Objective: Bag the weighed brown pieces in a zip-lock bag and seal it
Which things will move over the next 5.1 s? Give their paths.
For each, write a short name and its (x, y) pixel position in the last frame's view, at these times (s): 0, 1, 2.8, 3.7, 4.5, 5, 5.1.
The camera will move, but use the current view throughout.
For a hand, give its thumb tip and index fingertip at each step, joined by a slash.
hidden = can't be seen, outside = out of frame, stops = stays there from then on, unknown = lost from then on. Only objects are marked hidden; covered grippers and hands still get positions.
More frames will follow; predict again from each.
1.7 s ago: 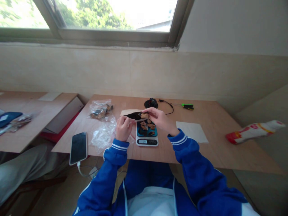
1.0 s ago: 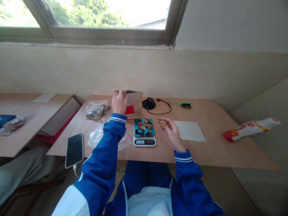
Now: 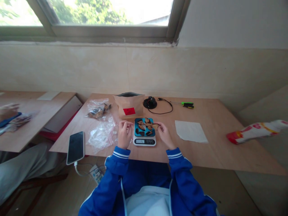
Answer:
clear zip-lock bag with red seal: hidden (123, 137) (134, 128) (140, 121) (150, 125) (145, 134) (145, 135)
single dried brown piece: (155, 127) (156, 112) hidden hidden hidden hidden hidden
left hand: (130, 126)/(133, 125) (125, 132)/(129, 131) (139, 141)/(142, 139) (144, 123)/(145, 129) (141, 132)/(138, 143) (130, 128)/(132, 120) (131, 130)/(136, 124)
right hand: (158, 126)/(154, 123) (159, 111)/(157, 107) unknown

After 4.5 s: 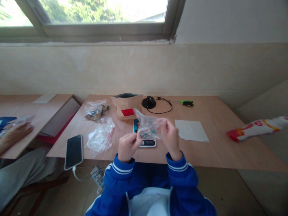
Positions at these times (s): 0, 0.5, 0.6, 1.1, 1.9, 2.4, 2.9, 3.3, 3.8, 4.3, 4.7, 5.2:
clear zip-lock bag with red seal: (148, 127) (144, 137) (144, 138) (127, 123) (122, 123) (128, 125) (135, 126) (137, 128) (139, 128) (135, 126) (110, 124) (114, 127)
bunch of dried brown pieces: (144, 127) (144, 127) (144, 127) (144, 127) (142, 125) (146, 125) hidden (142, 116) (142, 119) (132, 126) (112, 125) (113, 130)
left hand: (139, 135)/(137, 146) (128, 132)/(130, 122) (129, 133)/(134, 127) (111, 118)/(117, 120) (103, 118)/(110, 119) (110, 119)/(117, 121) (119, 119)/(125, 120) (123, 119)/(129, 119) (130, 120)/(135, 118) (124, 120)/(130, 119) (92, 121)/(101, 120) (92, 124)/(101, 121)
right hand: (159, 122)/(153, 124) (149, 127)/(146, 131) (147, 127)/(144, 132) (148, 130)/(151, 117) (145, 129)/(143, 122) (145, 125)/(143, 125) (146, 116)/(146, 117) (141, 124)/(139, 124) (136, 122)/(139, 125) (132, 122)/(133, 125) (135, 133)/(137, 122) (136, 127)/(137, 129)

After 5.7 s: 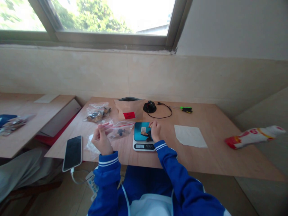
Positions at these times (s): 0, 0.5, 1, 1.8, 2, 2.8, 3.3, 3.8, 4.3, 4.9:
clear zip-lock bag with red seal: (119, 130) (129, 131) (131, 133) (124, 133) (123, 132) (134, 136) (133, 135) (142, 141) (145, 141) (149, 140)
bunch of dried brown pieces: (120, 133) (128, 133) (131, 135) (126, 136) (126, 134) (136, 138) (135, 137) (144, 145) (147, 145) (150, 142)
left hand: (100, 125)/(107, 124) (115, 125)/(121, 125) (120, 127)/(126, 126) (106, 127)/(114, 125) (105, 126)/(113, 125) (119, 127)/(126, 126) (114, 128)/(121, 127) (121, 129)/(128, 129) (127, 130)/(129, 138) (133, 133)/(133, 135)
right hand: (155, 120)/(149, 127) (145, 110)/(139, 125) (133, 117)/(136, 121) (141, 136)/(142, 132) (141, 135)/(145, 136) (130, 129)/(136, 126) (142, 124)/(138, 124) (153, 134)/(150, 135) (161, 132)/(159, 134) (168, 134)/(164, 133)

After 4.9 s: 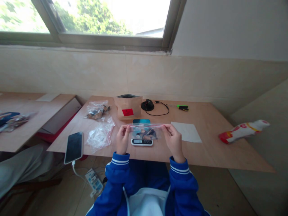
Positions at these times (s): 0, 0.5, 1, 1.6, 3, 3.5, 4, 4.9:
clear zip-lock bag with red seal: (145, 133) (144, 137) (144, 136) (145, 134) (143, 136) (141, 136) stops
bunch of dried brown pieces: (146, 134) (144, 141) (145, 139) (145, 136) (144, 139) (142, 138) (141, 138) (140, 140)
right hand: (162, 127)/(160, 127) (163, 129)/(159, 128) (160, 129)/(159, 129) (161, 127)/(159, 130) (158, 129)/(157, 130) (153, 132)/(153, 132) (152, 134)/(152, 135) (146, 135)/(147, 136)

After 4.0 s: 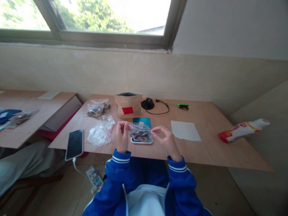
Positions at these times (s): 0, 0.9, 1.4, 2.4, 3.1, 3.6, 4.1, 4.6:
left hand: (128, 124)/(128, 126) (130, 125)/(130, 127) (135, 128)/(134, 128) (139, 130)/(139, 130) (139, 131)/(140, 131) (139, 129)/(140, 130) (137, 126)/(137, 127) (137, 127)/(136, 129)
right hand: (152, 132)/(152, 132) (146, 132)/(146, 133) (152, 129)/(151, 133) (147, 132)/(147, 133) (145, 131)/(146, 131) (144, 129)/(143, 131) stops

